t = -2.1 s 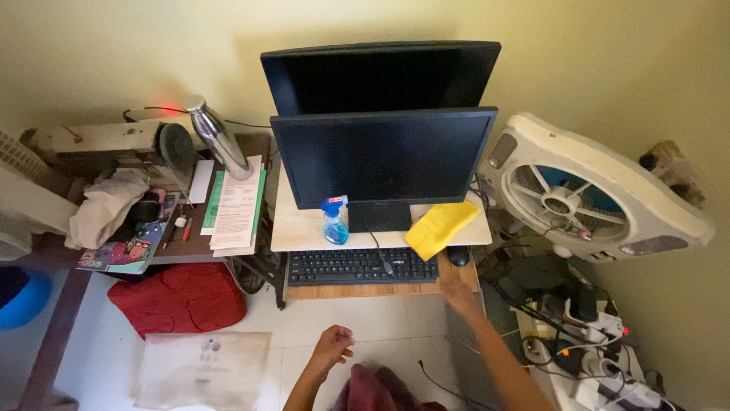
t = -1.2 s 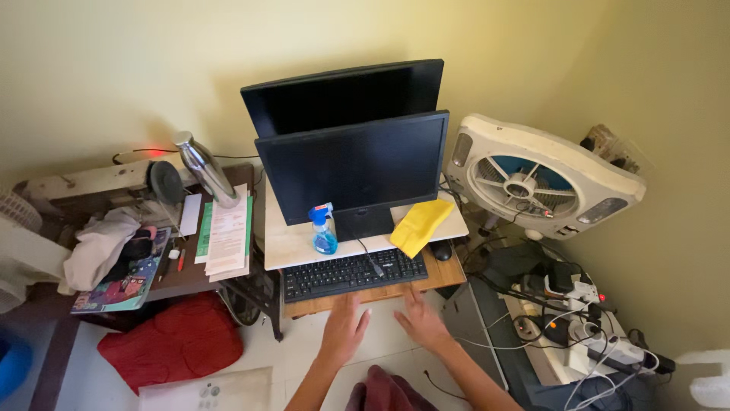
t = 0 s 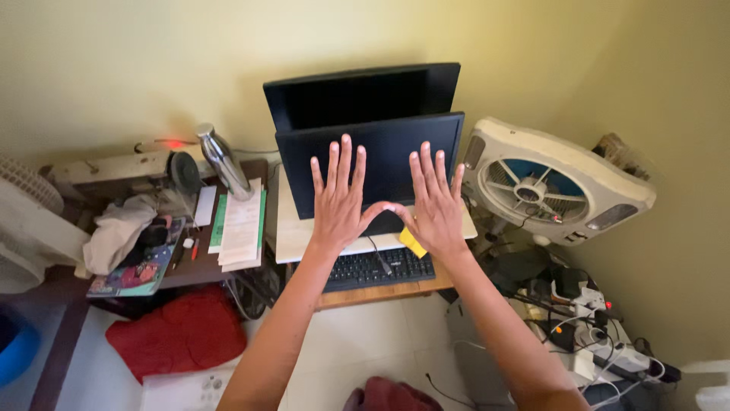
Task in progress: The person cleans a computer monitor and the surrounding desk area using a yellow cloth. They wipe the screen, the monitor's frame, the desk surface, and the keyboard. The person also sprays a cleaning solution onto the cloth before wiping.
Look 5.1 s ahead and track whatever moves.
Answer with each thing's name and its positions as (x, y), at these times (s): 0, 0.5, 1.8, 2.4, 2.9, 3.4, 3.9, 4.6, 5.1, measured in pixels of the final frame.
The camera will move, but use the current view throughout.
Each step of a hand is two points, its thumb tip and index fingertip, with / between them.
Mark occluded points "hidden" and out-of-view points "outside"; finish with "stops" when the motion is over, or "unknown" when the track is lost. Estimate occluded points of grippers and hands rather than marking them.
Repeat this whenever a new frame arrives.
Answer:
yellow cloth: (412, 241) (412, 241) (412, 241) (420, 232) (403, 207) (385, 202) (383, 208) (384, 217) (383, 221)
blue spray bottle: (338, 224) (338, 224) (338, 224) (336, 225) (342, 230) (338, 216) (334, 228) (338, 236) (335, 241)
left hand: (392, 204)/(359, 146) (397, 209)/(358, 155) (357, 214)/(324, 188) (347, 216)/(332, 211) (353, 213)/(346, 215) (368, 196)/(363, 194) (367, 208)/(356, 212) (368, 219)/(357, 220) (367, 222)/(356, 223)
right hand: (386, 204)/(418, 152) (392, 207)/(417, 160) (413, 225)/(424, 208) (427, 219)/(430, 225) (411, 194)/(397, 197) (398, 184)/(381, 187) (398, 188)/(380, 191) (399, 197)/(380, 202) (396, 201)/(380, 205)

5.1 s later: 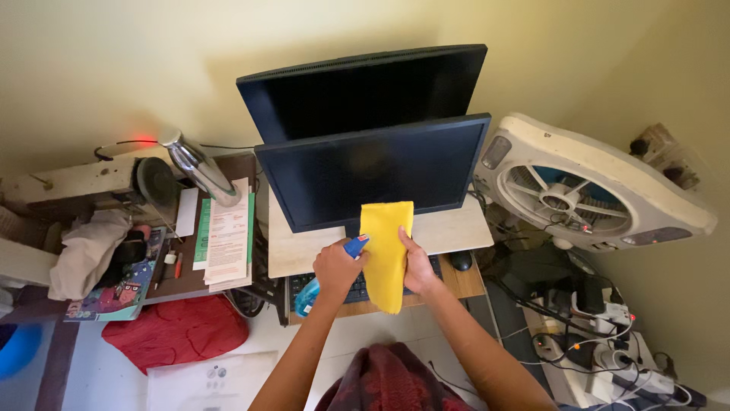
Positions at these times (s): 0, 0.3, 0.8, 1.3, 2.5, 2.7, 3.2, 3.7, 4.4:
yellow cloth: (386, 253) (385, 255) (395, 254) (400, 254) (367, 175) (298, 169) (382, 159) (413, 165) (372, 187)
blue spray bottle: (327, 276) (328, 274) (312, 256) (292, 237) (271, 233) stops
left hand: (366, 253)/(353, 251) (364, 252)/(353, 245) (319, 237)/(313, 233) (302, 229)/(292, 222) (280, 136)/(300, 141) (282, 138)/(298, 146) (281, 141)/(297, 144) (284, 145)/(298, 147) (284, 146)/(297, 153)
right hand: (403, 228)/(382, 228) (401, 230)/(381, 231) (415, 228)/(395, 227) (415, 233)/(400, 230) (359, 184)/(374, 163) (300, 189)/(299, 168) (364, 167)/(385, 154) (423, 147)/(435, 145) (372, 199)/(372, 182)

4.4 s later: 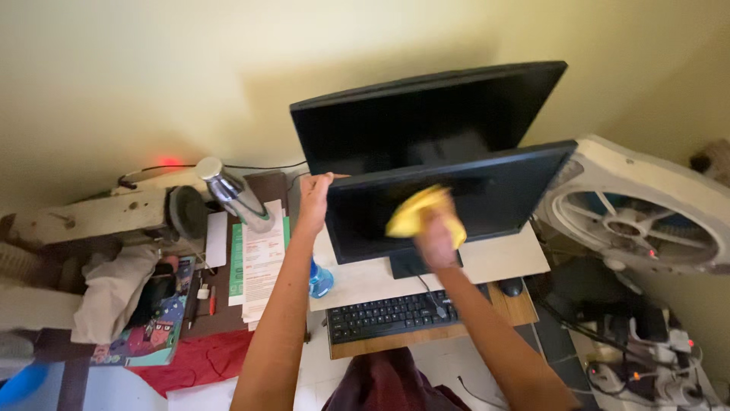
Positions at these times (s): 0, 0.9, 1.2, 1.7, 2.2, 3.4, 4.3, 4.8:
yellow cloth: (422, 215) (383, 228) (489, 202) (339, 216) (361, 212) (389, 261) (442, 229) (389, 240)
left hand: (330, 174)/(342, 180) (325, 172)/(337, 176) (323, 177)/(342, 181) (327, 177)/(348, 177) (336, 180)/(355, 179) (329, 166)/(341, 179) (314, 175)/(318, 183) (311, 177)/(318, 185)
right hand: (422, 228)/(423, 209) (386, 227)/(382, 216) (492, 199)/(506, 177) (344, 218)/(340, 212) (357, 224)/(364, 200) (368, 264)/(361, 256) (451, 222)/(449, 206) (379, 250)/(373, 244)

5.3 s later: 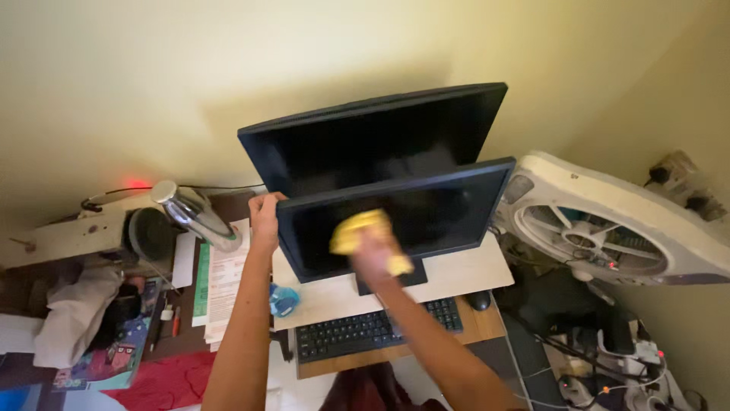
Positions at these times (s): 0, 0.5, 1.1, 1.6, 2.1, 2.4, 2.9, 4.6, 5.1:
yellow cloth: (367, 239) (446, 210) (378, 222) (362, 223) (404, 263) (416, 220) (381, 274) (429, 254) (413, 240)
right hand: (362, 246)/(364, 229) (455, 199)/(482, 182) (382, 222)/(379, 203) (358, 223)/(362, 206) (382, 269)/(376, 260) (404, 227)/(422, 201) (356, 287)/(343, 279) (434, 239)/(441, 224) (430, 228)/(433, 207)

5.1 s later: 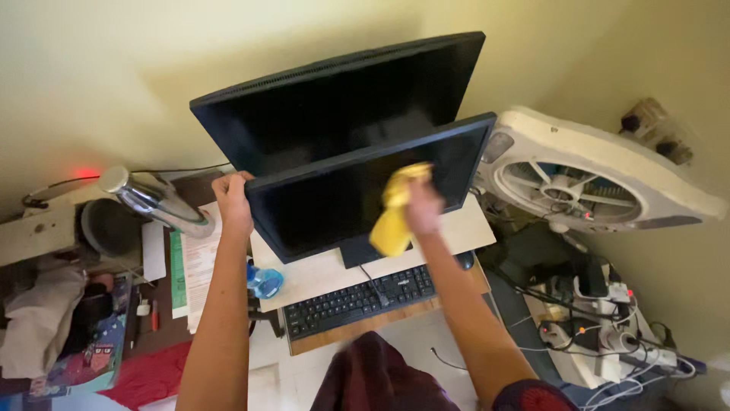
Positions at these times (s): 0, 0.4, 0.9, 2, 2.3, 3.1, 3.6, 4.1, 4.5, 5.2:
yellow cloth: (397, 210) (380, 203) (408, 204) (434, 226) (409, 244) (408, 278) (403, 291) (412, 301) (475, 218) (359, 238)
left hand: (239, 175)/(236, 176) (237, 177)/(237, 179) (237, 177)/(234, 177) (237, 177)/(236, 177) (238, 178)/(235, 177) (387, 243)/(385, 238) (379, 262)/(379, 263) (372, 261)/(369, 263) (282, 222)/(247, 226) (229, 184)/(243, 198)
right hand: (414, 197)/(416, 174) (389, 194)/(397, 168) (425, 175)/(446, 165) (449, 202)/(464, 192) (414, 227)/(425, 217) (426, 248)/(406, 238) (397, 285)/(392, 262) (412, 285)/(405, 266) (476, 199)/(492, 195) (338, 238)/(331, 228)

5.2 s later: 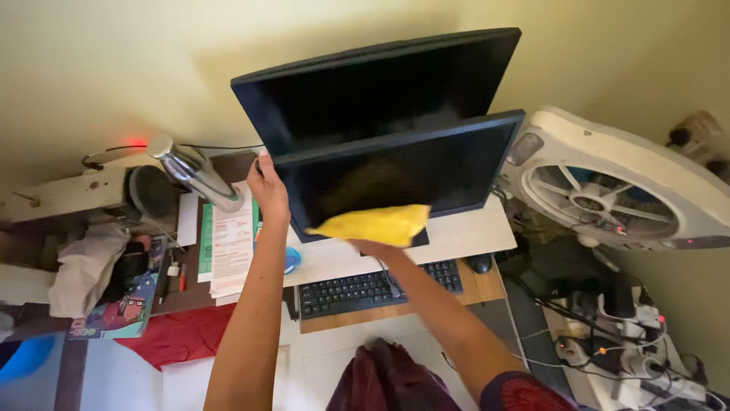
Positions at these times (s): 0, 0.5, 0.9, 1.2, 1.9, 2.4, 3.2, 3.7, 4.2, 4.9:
yellow cloth: (376, 225) (418, 198) (441, 206) (456, 211) (488, 216) (473, 207) (404, 179) (342, 211) (423, 224) (355, 183)
left hand: (262, 155)/(273, 170) (276, 155)/(286, 169) (266, 152)/(277, 171) (269, 150)/(276, 170) (266, 153)/(277, 167) (265, 154)/(276, 162) (265, 156)/(277, 158) (263, 161)/(274, 160) (266, 164)/(274, 156) (263, 170)/(264, 156)
right hand: (356, 223)/(350, 212) (386, 201)/(388, 178) (428, 208)/(431, 209) (441, 204)/(445, 194) (462, 219)/(455, 202) (473, 201)/(476, 188) (373, 169)/(389, 155) (303, 222)/(294, 209) (387, 239)/(373, 226) (325, 172)/(320, 155)

